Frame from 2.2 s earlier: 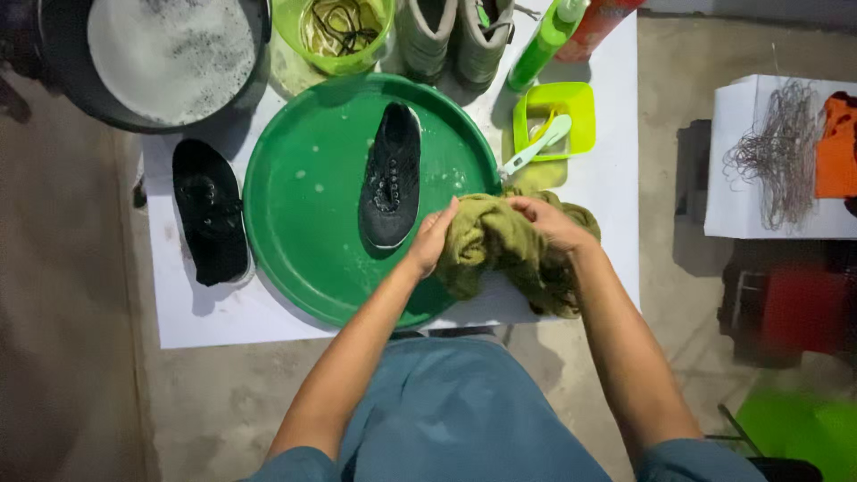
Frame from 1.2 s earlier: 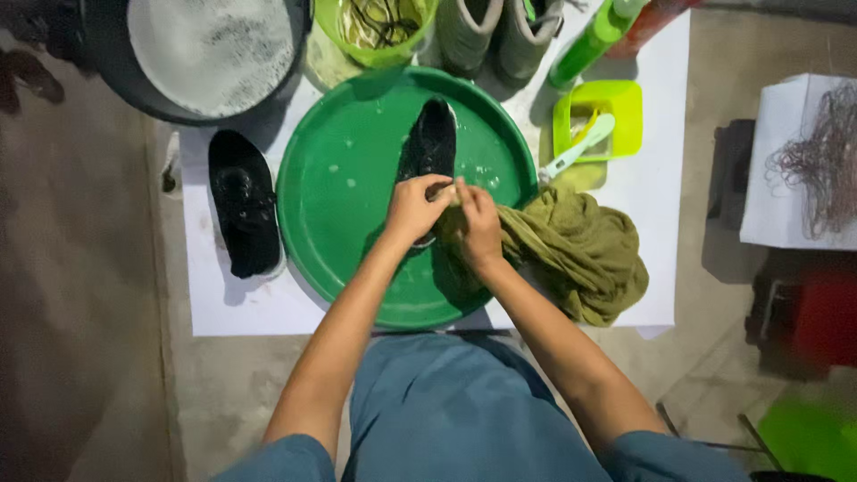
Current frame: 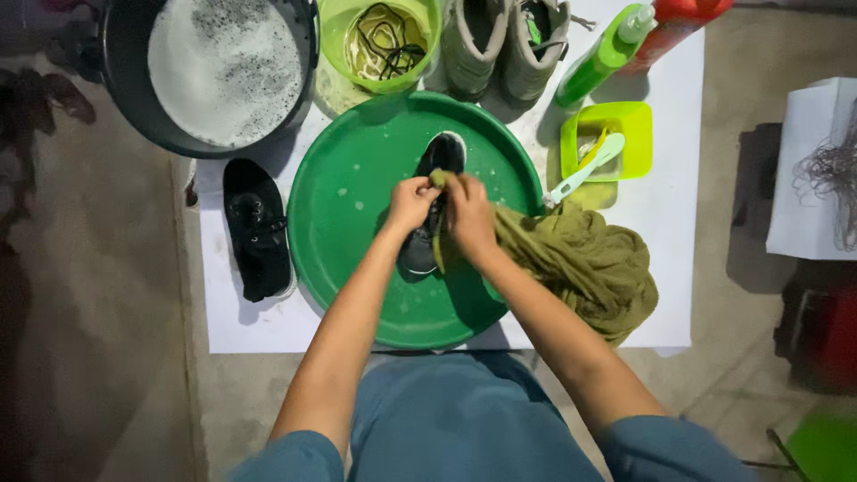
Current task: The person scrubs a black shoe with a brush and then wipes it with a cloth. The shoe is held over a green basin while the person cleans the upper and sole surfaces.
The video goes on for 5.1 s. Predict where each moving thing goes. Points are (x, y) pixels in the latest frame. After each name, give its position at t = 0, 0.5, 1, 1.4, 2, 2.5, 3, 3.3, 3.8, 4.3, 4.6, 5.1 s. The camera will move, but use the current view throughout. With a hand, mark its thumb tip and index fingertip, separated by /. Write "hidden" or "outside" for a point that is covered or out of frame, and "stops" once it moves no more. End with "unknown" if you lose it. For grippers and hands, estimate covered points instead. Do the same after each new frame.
black sneaker with white sole: (433, 204) (444, 207) (440, 208) (435, 201) (437, 208) (441, 204) (443, 201) (440, 202) (447, 201) (449, 206) (438, 184) (428, 171)
right hand: (451, 201)/(451, 179) (463, 212)/(460, 187) (456, 231)/(452, 204) (465, 217)/(466, 194) (458, 215)/(447, 190) (457, 214)/(449, 183) (453, 224)/(455, 189) (446, 269)/(444, 243) (449, 267)/(442, 244) (460, 262)/(464, 246) (450, 228)/(451, 194) (451, 229)/(443, 190)

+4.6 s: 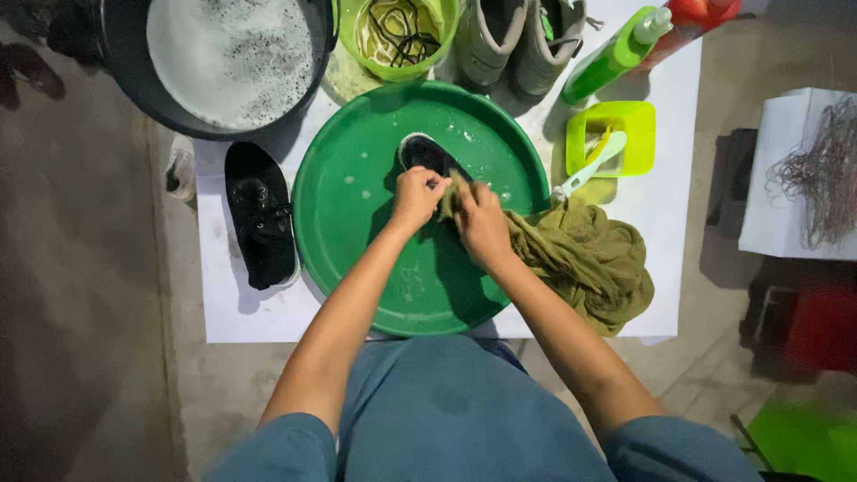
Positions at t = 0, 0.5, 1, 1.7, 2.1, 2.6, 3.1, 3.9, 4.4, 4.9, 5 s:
black sneaker with white sole: (442, 171) (436, 157) (441, 156) (458, 181) (444, 135) (432, 159) (465, 188) (444, 174) (455, 152) (425, 136) (432, 145)
olive green cloth: (573, 260) (571, 258) (571, 254) (590, 254) (578, 252) (565, 251) (581, 250) (572, 247) (571, 245) (580, 258) (580, 257)
left hand: (448, 180)/(441, 183) (449, 173)/(440, 179) (439, 149)/(431, 161) (450, 156)/(435, 163) (453, 173)/(433, 146) (435, 157)/(403, 132) (465, 179)/(450, 151) (443, 161)/(428, 133) (448, 143)/(432, 115) (407, 116)/(403, 105) (419, 134)/(412, 118)
right hand: (458, 216)/(460, 182) (460, 217)/(455, 177) (461, 214)/(455, 178) (474, 199)/(470, 186) (467, 203)/(487, 166) (438, 222)/(462, 181) (471, 178)/(482, 150) (463, 212)/(461, 185) (459, 189)/(476, 149) (499, 228)/(510, 207) (470, 215)/(478, 195)

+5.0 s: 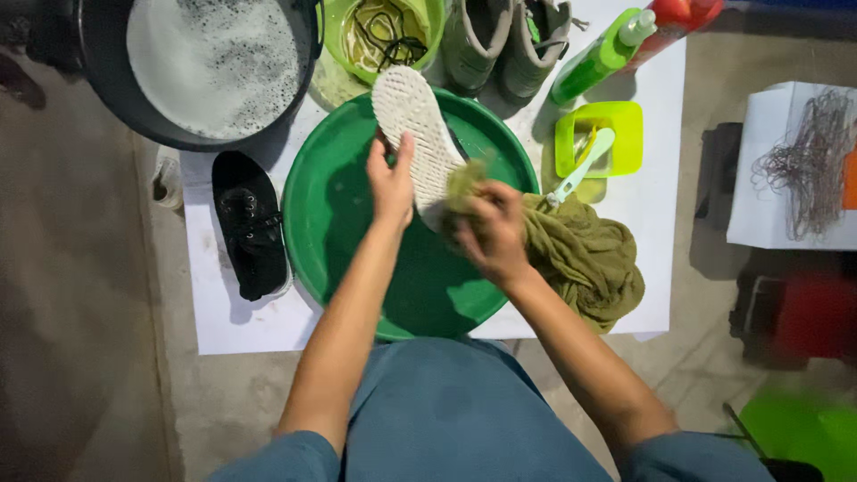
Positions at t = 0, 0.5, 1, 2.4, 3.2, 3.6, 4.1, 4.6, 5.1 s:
black sneaker with white sole: (420, 147) (393, 144) (387, 161) (409, 182) (430, 197) (430, 196) (424, 188) (406, 190) (410, 180)
olive green cloth: (572, 257) (570, 256) (569, 256) (565, 256) (570, 260) (568, 260) (570, 257) (567, 239) (566, 252)
left hand: (407, 137)/(400, 120) (352, 136)/(357, 126) (343, 151)/(353, 139) (415, 185)/(400, 174) (423, 199)/(415, 189) (426, 196)/(418, 184) (420, 187)/(413, 174) (393, 188)/(395, 175) (406, 182)/(400, 170)
right hand: (461, 218)/(468, 197) (495, 223)/(506, 206) (493, 221)/(503, 202) (464, 211)/(457, 191) (458, 212)/(468, 208) (454, 178)/(464, 171) (458, 201)/(456, 178) (508, 171)/(510, 150) (473, 209)/(466, 196)

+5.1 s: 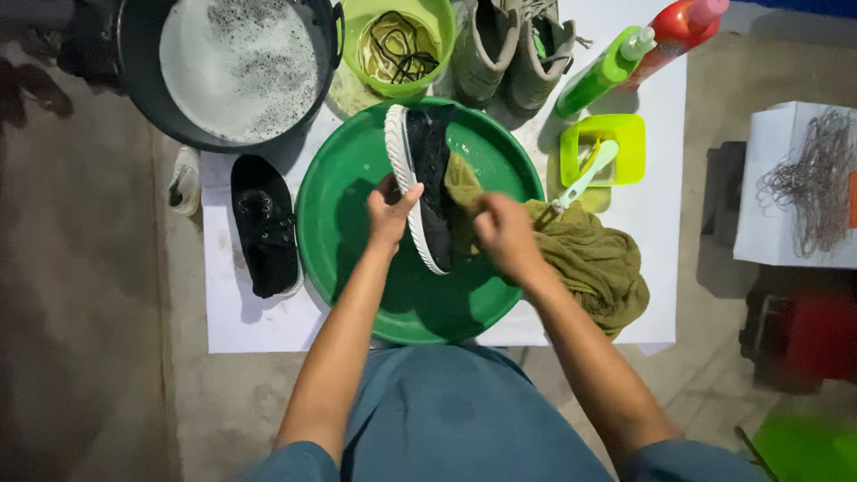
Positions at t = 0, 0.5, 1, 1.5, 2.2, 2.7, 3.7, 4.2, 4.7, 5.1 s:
black sneaker with white sole: (423, 187) (446, 195) (437, 206) (454, 206) (445, 221) (432, 232) (426, 235) stops
left hand: (419, 188)/(413, 177) (433, 198)/(433, 180) (426, 201)/(427, 187) (447, 211)/(445, 187) (437, 221)/(435, 207) (446, 196)/(428, 172) (437, 180)/(438, 171) (439, 185)/(438, 180) (439, 177)/(438, 169) (444, 176)/(438, 163)
right hand: (484, 215)/(477, 202) (469, 203)/(489, 174) (535, 177)/(548, 156) (477, 211)/(495, 164) (476, 198)/(479, 181) (465, 209)/(467, 202) (451, 181)/(446, 177) (453, 191)/(447, 180) (470, 173)/(477, 155) (453, 200)/(452, 168)

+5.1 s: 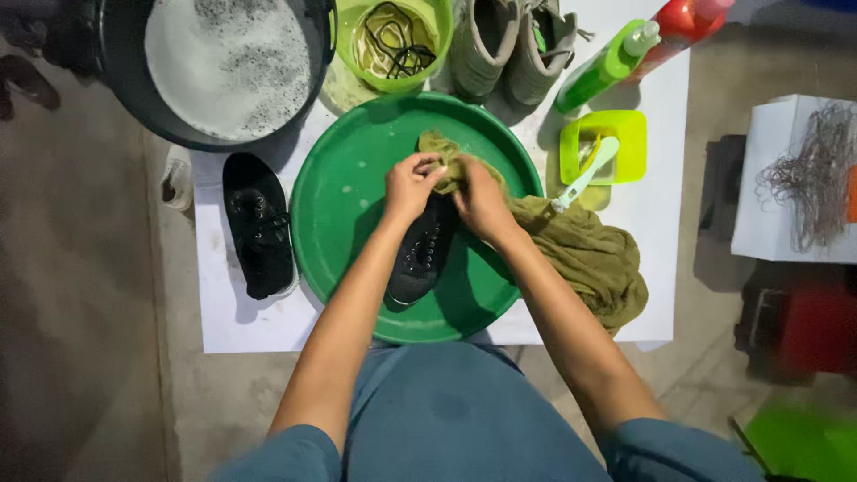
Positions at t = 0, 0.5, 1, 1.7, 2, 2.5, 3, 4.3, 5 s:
olive green cloth: (566, 250) (566, 247) (564, 247) (561, 246) (568, 248) (584, 252) (601, 278) (629, 262) (595, 256)
left hand: (444, 168)/(438, 155) (442, 177)/(439, 169) (438, 191)/(435, 169) (429, 200)/(438, 173) (433, 201)/(435, 165) (476, 183)/(476, 166) (521, 230)/(534, 230) (546, 256)/(541, 237) (432, 228)/(412, 214)
right hand: (453, 192)/(452, 160) (453, 185)/(453, 175) (458, 186)/(456, 179) (456, 194)/(466, 162) (466, 190)/(462, 174) (517, 196)/(524, 182) (556, 262)/(589, 235) (599, 286)/(630, 254) (444, 195)/(447, 159)

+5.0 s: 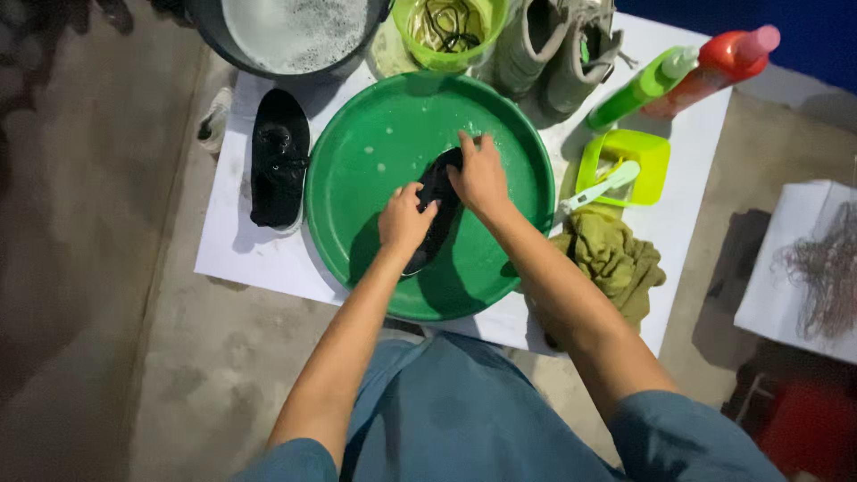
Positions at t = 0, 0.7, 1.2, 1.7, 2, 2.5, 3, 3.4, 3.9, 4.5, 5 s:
black sneaker with white sole: (437, 209) (430, 167) (428, 168) (419, 186) (420, 182) (423, 174) (424, 164) (422, 170) (423, 167) (432, 172) (432, 172)
black shoelace: (449, 27) (449, 27) (449, 27) (449, 27) (449, 27) (449, 27) (449, 27) (449, 27) (441, 50) (443, 49) (480, 132)
left hand: (435, 204)/(419, 188) (415, 151)/(396, 138) (416, 206)/(406, 186) (415, 213)/(414, 181) (409, 196)/(414, 174) (421, 188)/(418, 174) (428, 178)/(422, 166) (424, 105)/(420, 94) (422, 111)/(419, 101) (438, 76)/(436, 50) (433, 84)/(440, 67)
right hand: (452, 176)/(462, 141) (474, 211)/(477, 223) (426, 231)/(436, 243) (420, 216)/(435, 192) (435, 195)/(440, 185) (437, 192)/(443, 180) (431, 178)/(441, 174) (442, 84)/(445, 72) (457, 55)/(458, 60) (460, 30)/(457, 34) (515, 175)/(502, 164)

